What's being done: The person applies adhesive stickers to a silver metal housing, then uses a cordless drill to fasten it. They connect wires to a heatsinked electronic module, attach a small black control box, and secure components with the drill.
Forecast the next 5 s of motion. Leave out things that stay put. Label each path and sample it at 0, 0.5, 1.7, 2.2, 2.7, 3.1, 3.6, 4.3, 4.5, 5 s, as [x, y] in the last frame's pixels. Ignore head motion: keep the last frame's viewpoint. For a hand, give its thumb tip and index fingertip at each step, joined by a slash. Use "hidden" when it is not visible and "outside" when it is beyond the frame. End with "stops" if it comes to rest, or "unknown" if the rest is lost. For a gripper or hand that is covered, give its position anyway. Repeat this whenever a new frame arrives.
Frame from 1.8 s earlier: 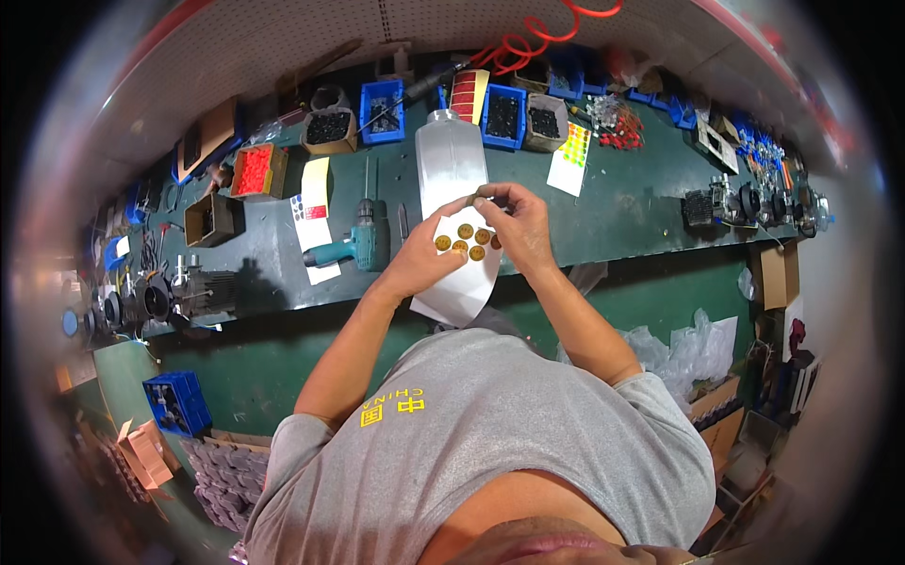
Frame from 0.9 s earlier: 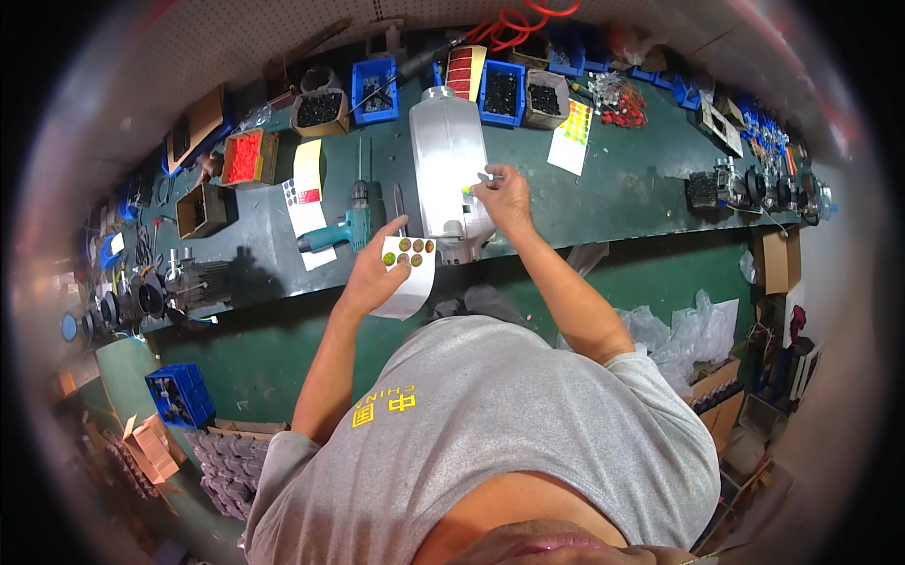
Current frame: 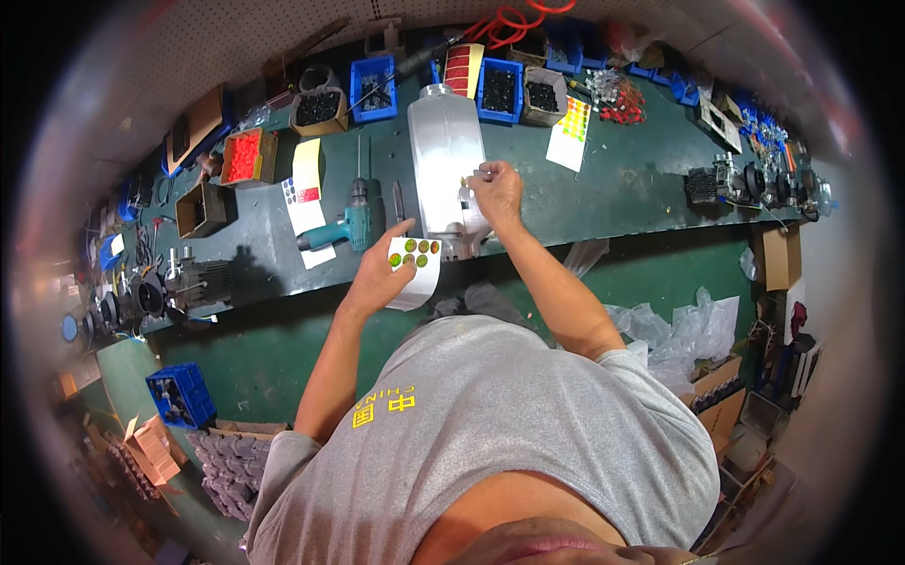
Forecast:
white sheet of round holographic stickers: [414, 275] [416, 275] [584, 194] [598, 193] [597, 193] stops
white sheet of oval holographic stickers: [307, 222] [307, 222] [307, 222] [307, 222] [310, 208] [316, 208] [269, 181] [396, 180] [415, 171] [434, 184]
left hand: [409, 263]/[411, 224] [407, 266]/[408, 228] [372, 224]/[356, 222] [321, 210]/[294, 221] [319, 210]/[295, 214] [314, 213]/[300, 212] [265, 193]/[264, 192] [384, 161]/[389, 154] [402, 158]/[405, 151] [429, 153]/[431, 151]
right hand: [466, 180]/[483, 172] [464, 184]/[479, 174] [596, 191]/[610, 175] [592, 235]/[598, 220] [574, 244]/[581, 227] [571, 249]/[578, 232] [568, 236]/[575, 221] [414, 153]/[420, 137] [432, 154]/[432, 138] [445, 154]/[442, 148]

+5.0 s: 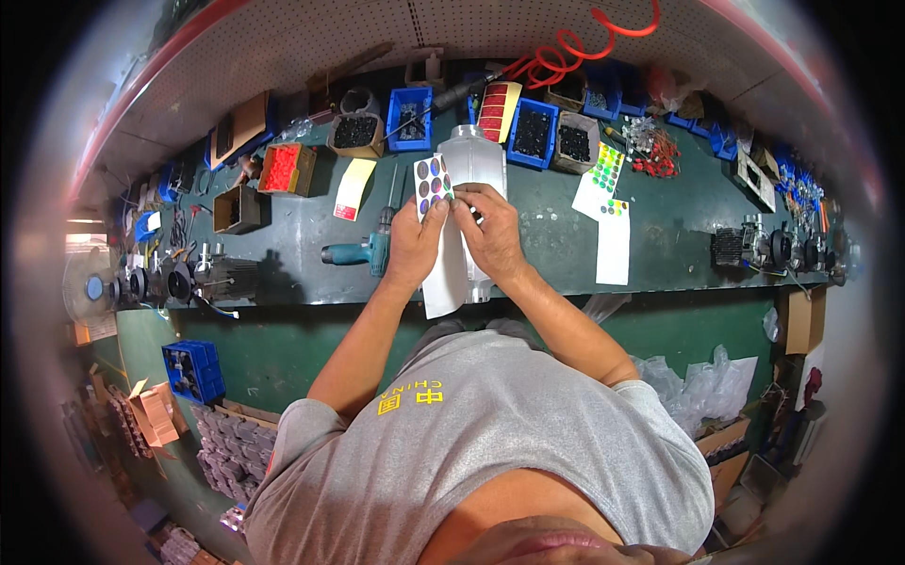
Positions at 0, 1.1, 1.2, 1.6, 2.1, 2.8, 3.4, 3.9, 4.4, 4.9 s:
white sheet of oval holographic stickers: [443, 236] [449, 255] [450, 256] [413, 260] [401, 272] [400, 264] [316, 214] [337, 202] stops
oval holographic sticker: hidden [460, 182] [460, 183] [495, 191] [486, 197] [484, 198] [486, 195] [495, 201] hidden hidden
silver metal housing cover: [475, 181] [475, 181] [475, 181] [475, 181] [475, 181] [475, 181] [475, 181] [474, 214] stops
left hand: [443, 203]/[447, 200] [451, 220]/[451, 181] [452, 221]/[453, 183] [401, 225]/[390, 190] [387, 239]/[376, 206] [385, 231]/[373, 200] [296, 203]/[266, 192] [469, 302]/[486, 299] [487, 304]/[476, 295] [474, 307]/[472, 300]
right hand: [458, 206]/[457, 198] [466, 183]/[465, 177] [465, 185]/[468, 177] [494, 192]/[506, 179] [484, 197]/[500, 186] [482, 198]/[497, 187] [487, 194]/[506, 184] [456, 128]/[468, 124] [483, 112]/[483, 121] [481, 120]/[481, 128]

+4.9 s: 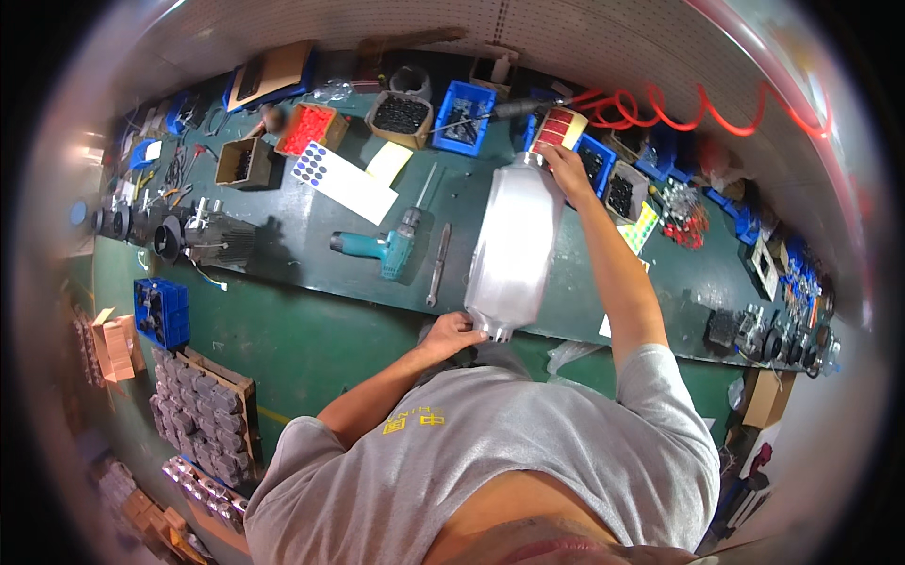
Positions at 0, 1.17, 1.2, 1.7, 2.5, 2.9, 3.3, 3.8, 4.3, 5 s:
yellow label backing sheet: [389, 162] [405, 147] [407, 150] [423, 184] [428, 181] [390, 166] stops
red rectangular label: hidden [433, 182] [435, 185] [449, 216] [539, 240] [552, 237] [521, 234] [532, 216] [537, 188] [537, 187]
left hand: [482, 336]/[479, 325] [384, 146]/[390, 140] [385, 150]/[391, 143] [431, 210]/[435, 209] [436, 194]/[441, 196] [510, 240]/[513, 226] [491, 201]/[521, 229] [508, 216]/[505, 223] [516, 187]/[503, 191] [520, 187]/[506, 190]
right hand: [541, 147]/[536, 152] [485, 192]/[493, 176] [476, 194]/[486, 176] [446, 237]/[464, 216] [548, 242]/[539, 244] [554, 247]/[552, 243] [540, 241]/[549, 224] [545, 221]/[555, 213] [547, 197]/[565, 188] [547, 196]/[569, 186]

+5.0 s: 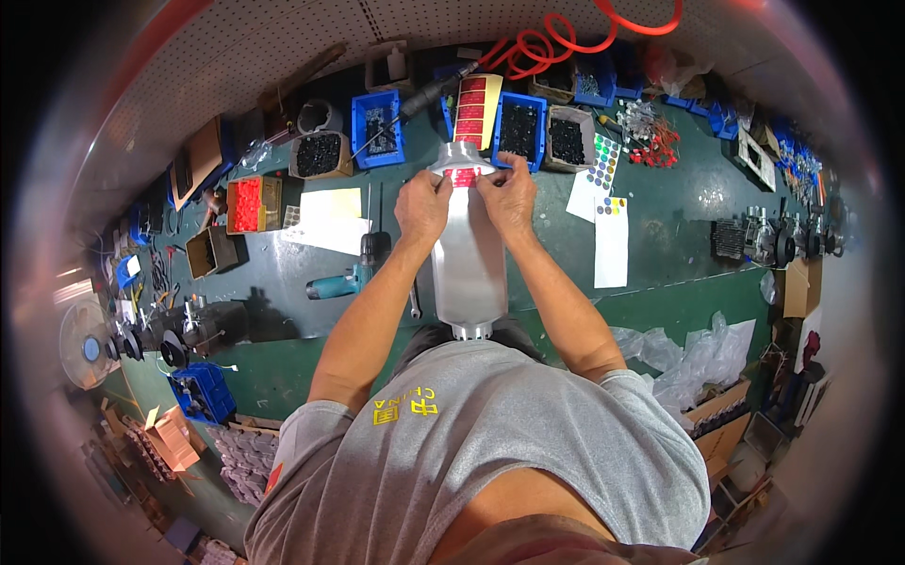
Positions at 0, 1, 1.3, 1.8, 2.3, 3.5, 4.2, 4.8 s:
teal cordless drill: [355, 277] [355, 277] [355, 277] [355, 277] [363, 280] [475, 357] [497, 337] [508, 340]
left hand: [449, 182]/[438, 189] [455, 199]/[448, 166] [439, 213]/[419, 177] [442, 331]/[438, 326] [345, 290]/[349, 265] [452, 366]/[461, 344] [466, 329]/[483, 314] [478, 336]/[490, 319]
right hand: [480, 179]/[500, 158] [527, 209]/[535, 202] [528, 225]/[532, 220] [510, 301]/[506, 295] [490, 336]/[489, 321] [461, 324]/[462, 316] [457, 323]/[461, 319] [453, 321]/[457, 316]

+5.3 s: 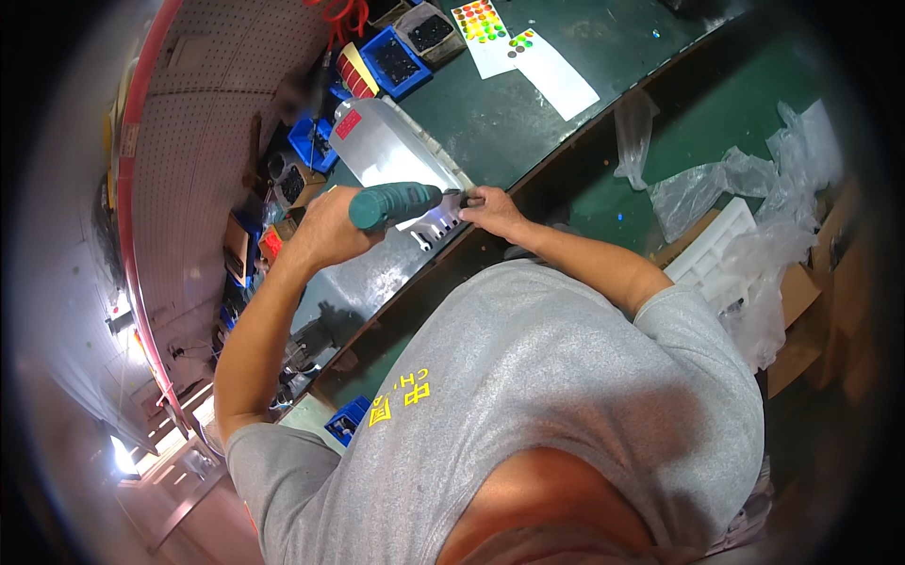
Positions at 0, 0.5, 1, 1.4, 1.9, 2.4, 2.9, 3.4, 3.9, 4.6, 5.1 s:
teal cordless drill: [392, 205] [341, 212] [249, 220] [248, 204] [251, 202] [251, 199] [262, 138] [259, 140] [250, 159] [355, 240] [381, 247]
left hand: [377, 232]/[378, 217] [370, 244]/[363, 219] [291, 227]/[288, 215] [285, 208]/[284, 198] [286, 207]/[286, 194] [283, 206]/[283, 191] [279, 162]/[283, 147] [278, 160]/[279, 146] [274, 177]/[272, 154] [363, 247]/[353, 231] [369, 216]/[359, 201]
right hand: [459, 216]/[465, 199] [478, 168]/[473, 160] [487, 94]/[493, 83] [498, 130]/[498, 121] [482, 235]/[494, 223] [468, 232]/[481, 225] [471, 230]/[482, 227] [476, 230]/[485, 225] [472, 225]/[483, 221] [460, 221]/[471, 223] [460, 224]/[473, 232]

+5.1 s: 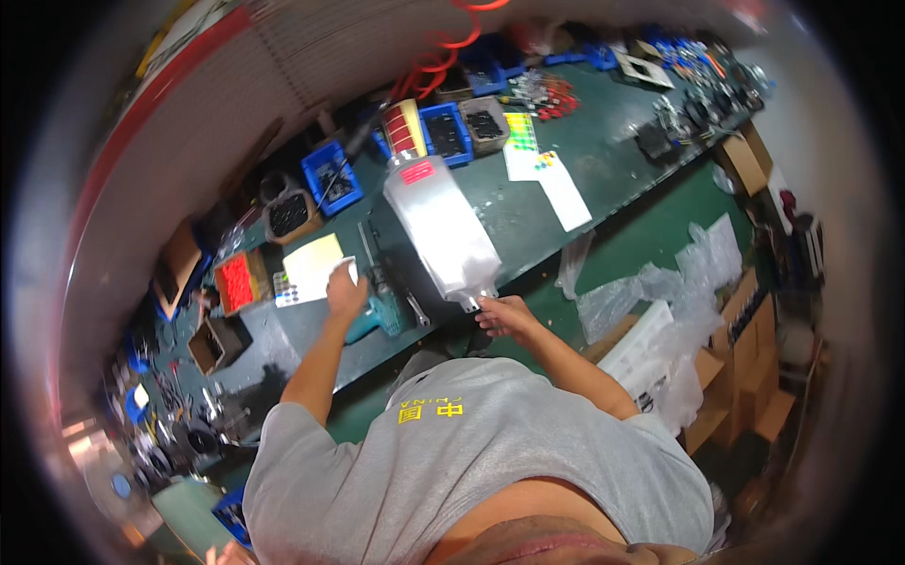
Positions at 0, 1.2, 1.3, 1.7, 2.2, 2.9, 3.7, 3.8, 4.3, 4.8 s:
red rectangular label: [417, 172] [503, 171] [515, 172] [499, 189] [498, 199] [518, 198] stops
silver metal housing cover: [444, 230] [541, 211] [550, 209] [548, 200] [544, 198] [569, 189] [644, 173] stops
finned heatsink module with black fan: [666, 133] [666, 133] [666, 133] [666, 133] [666, 133] [666, 133] [658, 129] [657, 135] [631, 176] [567, 186]
left hand: [363, 277]/[352, 259] [484, 158]/[467, 150] [491, 164]/[473, 159] [498, 189]/[472, 197] [519, 217]/[500, 214] [535, 223]/[529, 219] [685, 113]/[669, 98] [684, 123]/[673, 108] [641, 164]/[631, 158] [536, 198]/[536, 204]
right hand: [480, 300]/[480, 311] [588, 266]/[583, 278] [598, 256]/[594, 267] [603, 215]/[603, 221] [589, 198]/[589, 196] [643, 190]/[637, 193] [673, 144]/[649, 134] [674, 147]/[652, 135] [662, 170]/[646, 169] [600, 177]/[592, 153]

